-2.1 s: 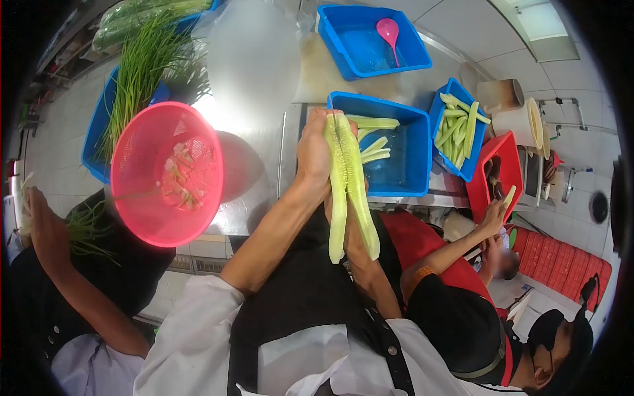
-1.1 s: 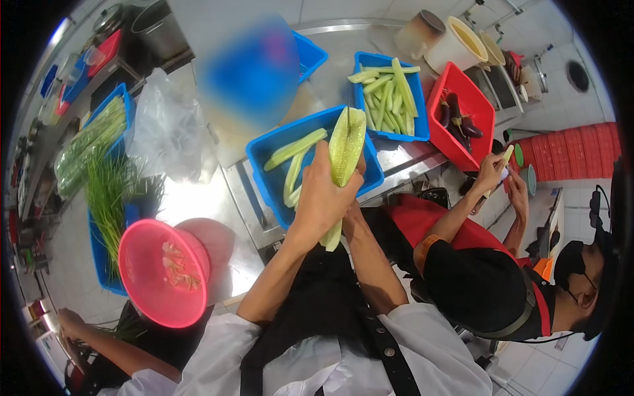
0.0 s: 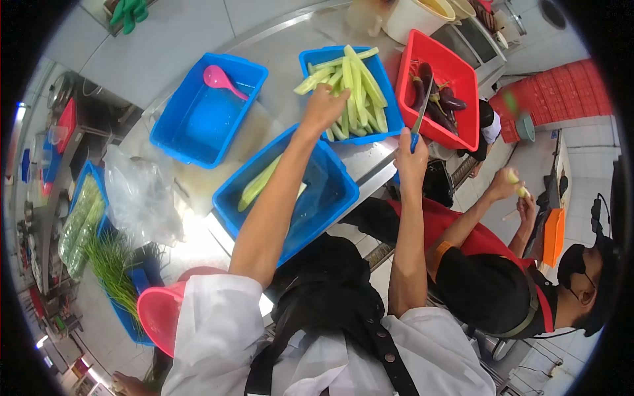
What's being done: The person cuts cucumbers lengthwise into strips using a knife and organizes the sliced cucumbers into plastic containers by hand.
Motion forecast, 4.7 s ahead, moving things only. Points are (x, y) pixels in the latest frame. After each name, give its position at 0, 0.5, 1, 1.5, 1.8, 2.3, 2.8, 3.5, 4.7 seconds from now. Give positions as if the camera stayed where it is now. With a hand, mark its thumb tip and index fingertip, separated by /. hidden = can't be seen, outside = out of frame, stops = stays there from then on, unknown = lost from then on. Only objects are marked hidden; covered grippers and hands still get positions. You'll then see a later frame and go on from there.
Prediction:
blue-handled knife: (421, 114) (415, 117) (436, 168) (440, 180) (432, 175) (430, 178) (416, 154) (270, 242) (238, 283)
peeled cucumber half: hidden hidden hidden hidden hidden hidden (372, 102) (204, 249) (195, 270)
left hand: (348, 94)/(338, 94) (348, 129)/(349, 126) (368, 132)/(366, 134) (363, 132)/(366, 131) (365, 131)/(359, 132) (355, 132)/(364, 124) (359, 93)/(363, 84) (167, 248)/(180, 221) (164, 267)/(172, 253)
right hand: (404, 130)/(399, 142) (401, 134)/(399, 140) (420, 175)/(414, 180) (423, 186)/(418, 190) (416, 182)/(411, 186) (415, 187)/(409, 191) (402, 163)/(398, 165) (260, 267)/(260, 259) (246, 305)/(251, 291)

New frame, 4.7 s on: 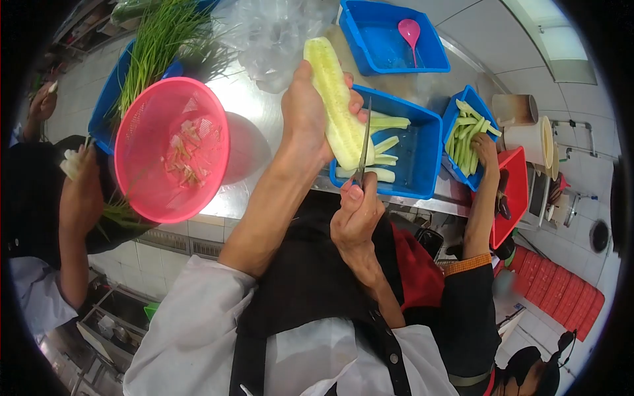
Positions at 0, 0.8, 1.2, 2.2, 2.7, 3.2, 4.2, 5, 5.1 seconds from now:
blue-handled knife: (363, 158) (364, 156) (364, 153) (359, 134) (362, 126) (362, 128) (361, 121) (352, 113) (356, 109)
peeled cucumber half: (338, 104) (348, 122) (347, 118) (356, 127) (357, 128) (357, 131) (370, 159) (368, 175) (369, 173)
left hand: (310, 65)/(344, 68) (319, 79)/(354, 81) (314, 77)/(350, 78) (330, 81)/(365, 87) (323, 86)/(362, 97) (322, 58)/(349, 58) (337, 86)/(358, 84) (340, 99)/(361, 101) (346, 101)/(369, 105)
right hand: (353, 183)/(350, 179) (351, 178)/(353, 162) (349, 178)/(354, 164) (344, 178)/(342, 158) (344, 169)/(347, 144) (343, 179)/(345, 158) (349, 182)/(354, 169) (346, 153)/(361, 136) (350, 149)/(364, 135)

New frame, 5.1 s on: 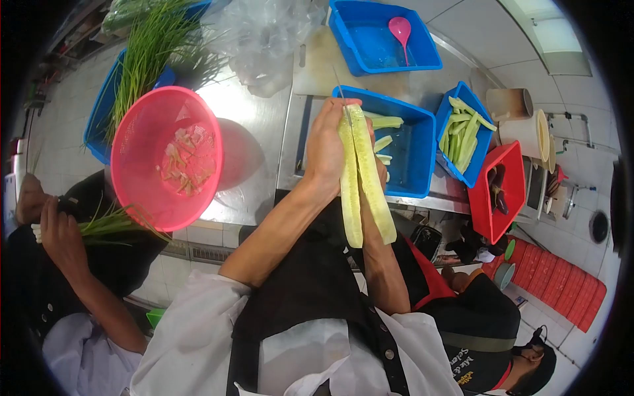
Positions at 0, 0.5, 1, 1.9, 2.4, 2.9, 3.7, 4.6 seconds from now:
blue-handled knife: (347, 112) (396, 116) (480, 153) (460, 255) (468, 252) (489, 185) (376, 173) (382, 163)
peeled cucumber half: (363, 174) (377, 166) (383, 188) (383, 171) stops
peeled cucumber half: hidden hidden hidden hidden hidden (482, 147) (357, 107) (369, 129)
left hand: (336, 104)/(358, 108) (409, 167)/(395, 147) (427, 194)/(417, 172) (450, 143)/(447, 143) (448, 149)/(444, 145) (457, 151)/(485, 152) (341, 76)/(373, 81) (356, 100)/(385, 105)
right hand: (341, 152)/(355, 137) (386, 145)/(402, 141) (475, 155)/(462, 156) (456, 256)/(440, 252) (465, 252)/(448, 251) (476, 179)/(467, 171) (376, 196)/(356, 196) (374, 187)/(371, 176)

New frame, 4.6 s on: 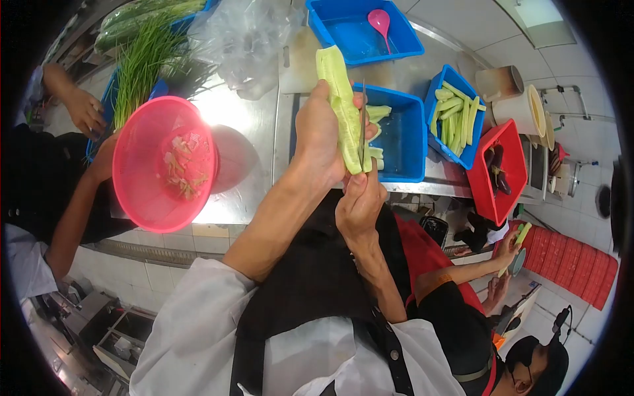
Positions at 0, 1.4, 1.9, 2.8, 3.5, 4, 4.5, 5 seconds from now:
blue-handled knife: (362, 144) (362, 137) (359, 136) (354, 135) (354, 137) (353, 135) (329, 137) (318, 99)
peeled cucumber half: (344, 111) (353, 134) (351, 138) (347, 147) (352, 153) (349, 156) (321, 145) (198, 165)
left hand: (327, 85)/(356, 87) (316, 81)/(355, 88) (312, 88)/(353, 96) (299, 84)/(331, 77) (306, 86)/(337, 82) (305, 92)/(335, 87) (274, 91)/(301, 80) (152, 124)/(173, 101)
right hand: (355, 167)/(354, 158) (346, 177)/(346, 160) (340, 183)/(346, 161) (337, 185)/(337, 172) (333, 183)/(332, 171) (328, 184)/(326, 171) (323, 184)/(322, 173) (299, 126)/(307, 129)

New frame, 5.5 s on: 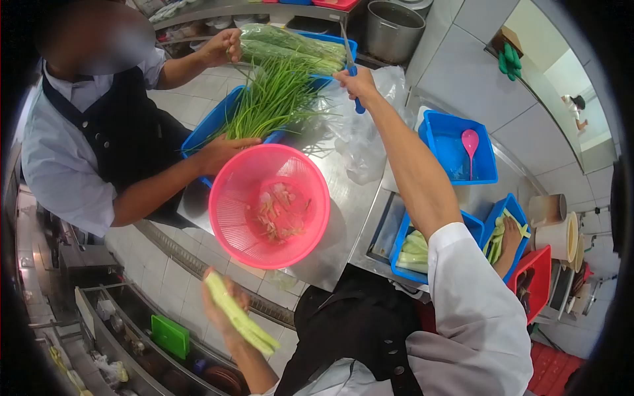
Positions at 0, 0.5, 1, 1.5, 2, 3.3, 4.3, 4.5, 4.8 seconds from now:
blue-handled knife: (352, 67) (340, 67) (358, 72) (383, 120) (435, 221) (431, 250) (463, 246) (474, 244) (485, 247)
peeled cucumber half: (238, 314) (231, 320) (246, 304) (264, 285) (344, 247) (419, 259) (444, 282) (455, 279) (467, 283)
left hand: (202, 282)/(214, 267) (196, 295)/(203, 280) unknown
right hand: (334, 76)/(340, 81) (334, 81)/(339, 86) (341, 79)/(347, 82) (368, 120)/(369, 132) (434, 226)/(415, 234) (410, 277)/(419, 266) (445, 273)/(441, 273) (460, 272)/(451, 271) (459, 276)/(463, 272)

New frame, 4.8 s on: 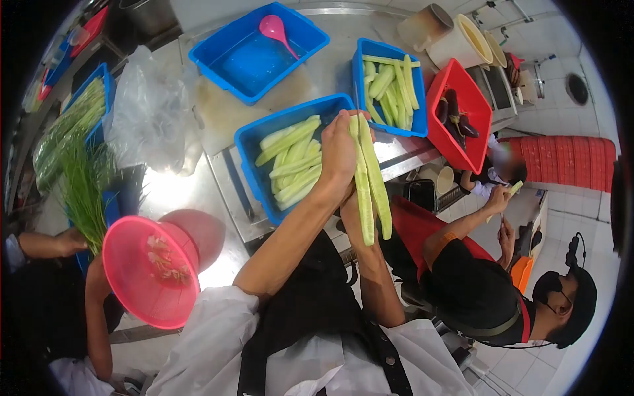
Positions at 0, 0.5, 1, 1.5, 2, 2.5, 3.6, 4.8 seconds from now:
blue-handled knife: (358, 124) (379, 99) (405, 99) (432, 100) (448, 110) (442, 143) (438, 165) (362, 142)
peeled cucumber half: (368, 176) (383, 159) (376, 132) (391, 128) (366, 151) (314, 185) stops
left hand: (343, 110)/(368, 118) (373, 98)/(392, 108) (420, 126)/(401, 109) (428, 127)/(417, 110) (417, 136)/(405, 124) (401, 93)/(399, 91) (380, 94)/(393, 87) (286, 78)/(313, 90)
right hand: (350, 178)/(352, 170) (370, 159)/(376, 148) (404, 117)/(406, 123) (408, 105)/(420, 101) (446, 113)/(437, 118) (439, 147)/(428, 153) (437, 172)/(425, 177) (338, 159)/(335, 155)

